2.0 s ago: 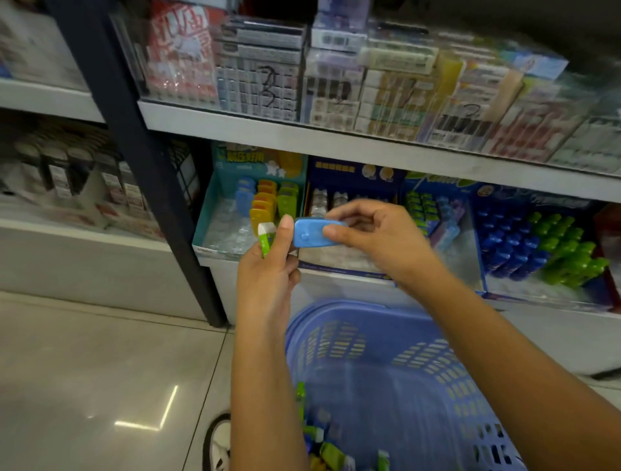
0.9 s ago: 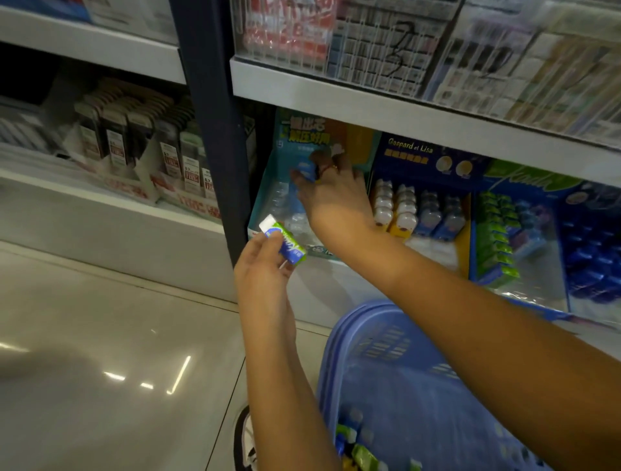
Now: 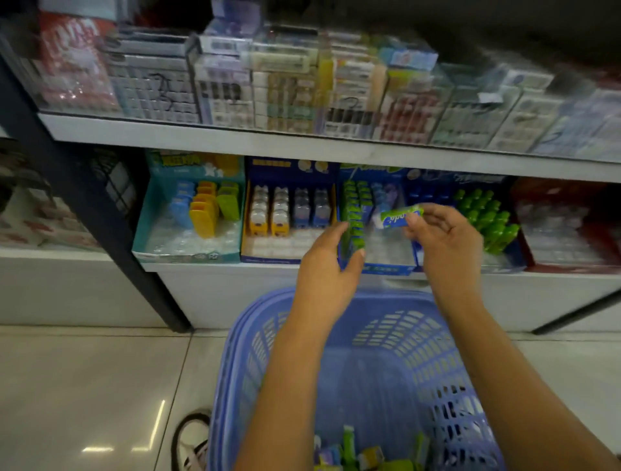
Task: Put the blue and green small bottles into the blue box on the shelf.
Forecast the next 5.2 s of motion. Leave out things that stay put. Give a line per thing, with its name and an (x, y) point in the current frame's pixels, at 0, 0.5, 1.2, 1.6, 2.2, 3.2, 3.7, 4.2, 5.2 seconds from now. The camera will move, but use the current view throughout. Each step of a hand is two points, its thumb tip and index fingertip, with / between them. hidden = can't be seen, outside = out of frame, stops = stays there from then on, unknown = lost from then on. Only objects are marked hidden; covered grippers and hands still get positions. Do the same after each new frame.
green and blue gum-pack eraser: (398, 217) (369, 211) (370, 218) stops
lime green oval case: (396, 466) (396, 466) (396, 466) (396, 466) (395, 419) (382, 257) (237, 205) (223, 214) (225, 211)
lime green oval case: hidden hidden outside outside hidden (328, 284) (183, 253) (179, 254) (198, 225)
left hand: (362, 247)/(346, 219) (365, 266)/(350, 226) (371, 257)/(369, 262) (340, 423)/(335, 409) outside (324, 247)/(341, 262) (170, 236)/(206, 230) (167, 234)/(197, 230) (199, 215)/(191, 212)
right hand: (410, 214)/(416, 208) (374, 202)/(372, 193) (370, 217)/(376, 205) (395, 456)/(412, 448) (383, 415)/(404, 411) (380, 258)/(382, 238) (240, 203)/(239, 184) (225, 203)/(230, 203) (221, 225)/(222, 209)

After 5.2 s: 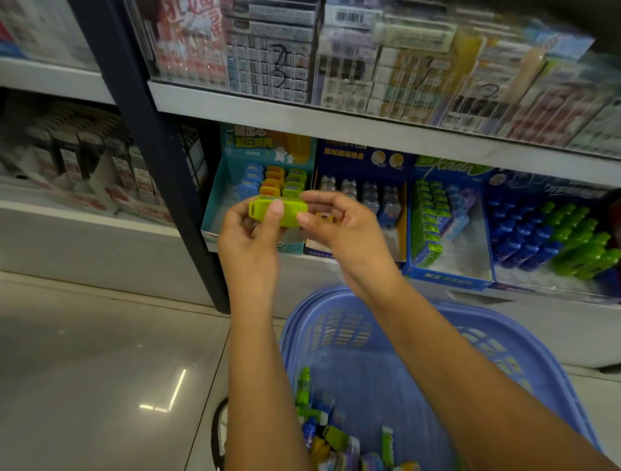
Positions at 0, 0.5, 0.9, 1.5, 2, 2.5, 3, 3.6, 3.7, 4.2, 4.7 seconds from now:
lime green oval case: (278, 212) (294, 204) (289, 210) stops
blue small bottle with clear cap: hidden hidden hidden hidden hidden (388, 376) (428, 266) (390, 221) (390, 222) hidden hidden
blue small bottle with clear cap: hidden hidden hidden hidden hidden hidden (374, 298) (349, 260) (356, 257) (384, 219) (370, 218)
left hand: (276, 200)/(267, 197) (307, 255)/(289, 224) (307, 253)/(287, 228) (376, 339)/(372, 350) (327, 388)/(323, 392) (348, 388)/(338, 401) (387, 270)/(400, 295) (351, 231)/(375, 250) (356, 228)/(368, 253) (366, 228)/(366, 228) (376, 260)/(367, 248)
right hand: (297, 214)/(300, 197) (298, 199)/(295, 188) (289, 199)/(287, 193) (385, 387)/(382, 375) (341, 406)/(343, 398) (394, 373)/(392, 370) (433, 268)/(444, 253) (396, 218)/(395, 205) (393, 217)/(388, 201) (383, 213)/(388, 200) (367, 211)/(368, 201)

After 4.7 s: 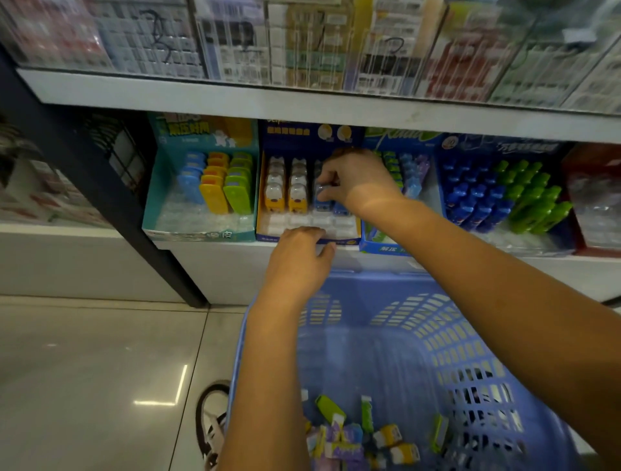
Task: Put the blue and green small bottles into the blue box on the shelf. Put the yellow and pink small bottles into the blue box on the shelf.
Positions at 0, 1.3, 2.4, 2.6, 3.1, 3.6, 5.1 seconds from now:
green and blue gum-pack eraser: (367, 414) (365, 419) (431, 205) (408, 202) (395, 204) hidden (396, 201)
lime green oval case: (329, 409) hidden (387, 268) (366, 249) (345, 237) (303, 208) (237, 209)
left hand: (331, 240)/(324, 228) (326, 406)/(328, 399) (393, 262)/(389, 272) (369, 239)/(367, 258) (347, 228)/(353, 244) (299, 216)/(300, 202) (338, 350)/(334, 355)
right hand: (319, 191)/(320, 179) (359, 402)/(374, 391) (421, 202)/(434, 189) (409, 192)/(409, 180) (394, 202)/(393, 189) (317, 202)/(314, 192) (363, 406)/(353, 377)

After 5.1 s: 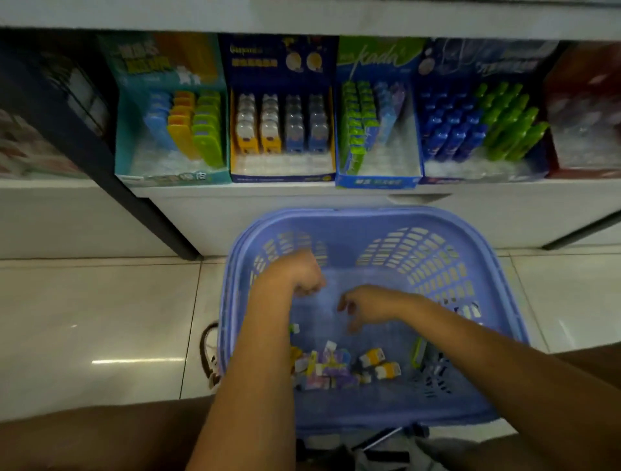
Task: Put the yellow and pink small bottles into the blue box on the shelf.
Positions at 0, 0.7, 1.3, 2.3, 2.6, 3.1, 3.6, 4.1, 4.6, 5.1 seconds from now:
purple and yellow gum-pack eraser: hidden (337, 353) (351, 257) (415, 96) (400, 99) (401, 111) (411, 96) hidden hidden hidden
purple and yellow gum-pack eraser: hidden hidden (329, 271) (280, 154) (335, 152) (344, 157) (372, 144) (405, 116) (403, 117) (402, 120)
purple and yellow gum-pack eraser: hidden hidden (345, 357) (345, 357) (345, 357) (345, 357) (345, 357) (345, 357) (345, 357) (340, 321)
left hand: (321, 282)/(318, 288) (339, 345)/(327, 342) (331, 265)/(332, 266) (275, 134)/(286, 148) (332, 136)/(337, 152) (347, 137)/(348, 155) (375, 144)/(373, 134) (367, 164)/(355, 130) (380, 136)/(383, 142) (357, 353)/(350, 342)
right hand: (347, 331)/(339, 309) (342, 362)/(349, 347) (359, 259)/(355, 248) (431, 86)/(433, 82) (411, 82)/(405, 88) (401, 102)/(397, 101) (395, 128)/(387, 138) (413, 105)/(414, 96) (407, 111)/(411, 101) (393, 342)/(387, 333)

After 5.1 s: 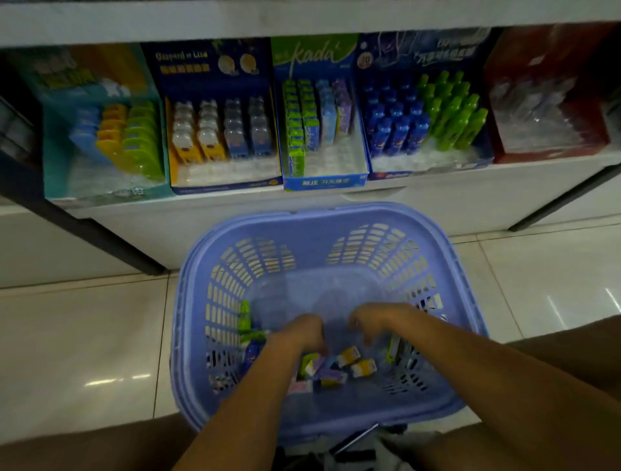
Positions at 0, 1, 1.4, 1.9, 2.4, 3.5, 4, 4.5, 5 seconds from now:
yellow small bottle with clear cap: (347, 356) (310, 223) (244, 182) (188, 151) (185, 160) hidden (185, 159) stops
purple and yellow gum-pack eraser: (305, 324) (272, 228) (202, 198) (110, 185) (120, 191) (159, 163) (341, 118) (346, 120) (345, 125)
left hand: (328, 355)/(321, 344) (294, 222)/(286, 238) (235, 195)/(231, 209) (121, 168)/(136, 179) (88, 163)/(125, 165) (154, 156)/(154, 142) (295, 157)/(287, 130) (316, 178)/(293, 137) (308, 177)/(292, 139)
right hand: (364, 339)/(358, 331) (306, 242)/(301, 224) (243, 196)/(232, 171) (196, 147)/(188, 131) (182, 153)/(175, 140) (186, 131)/(176, 129) (350, 115)/(355, 104) (352, 103)/(353, 96) (353, 110)/(353, 107)

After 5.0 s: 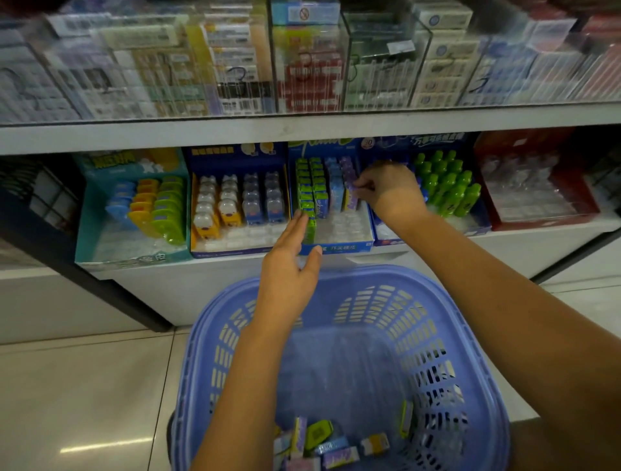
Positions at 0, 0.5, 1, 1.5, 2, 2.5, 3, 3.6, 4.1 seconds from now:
yellow small bottle with clear cap: (375, 444) (375, 444) (376, 448) (333, 310) (240, 221) (227, 221) stops
purple and yellow gum-pack eraser: (298, 437) (298, 437) (296, 443) (296, 325) (208, 265) (189, 257) (231, 245) (353, 201) (355, 195)
left hand: (319, 245)/(304, 210) (309, 368)/(312, 366) (305, 443)/(298, 426) (298, 312)/(311, 306) (203, 256)/(207, 237) (180, 243)/(177, 235) (232, 233)/(223, 223) (314, 246)/(302, 210) (309, 240)/(302, 210)
right hand: (359, 183)/(358, 180) (358, 388)/(355, 375) (384, 457)/(377, 433) (325, 299)/(326, 303) (248, 223)/(235, 208) (227, 214)/(224, 203) (234, 246)/(227, 208) (361, 197)/(365, 188) (360, 188)/(362, 181)

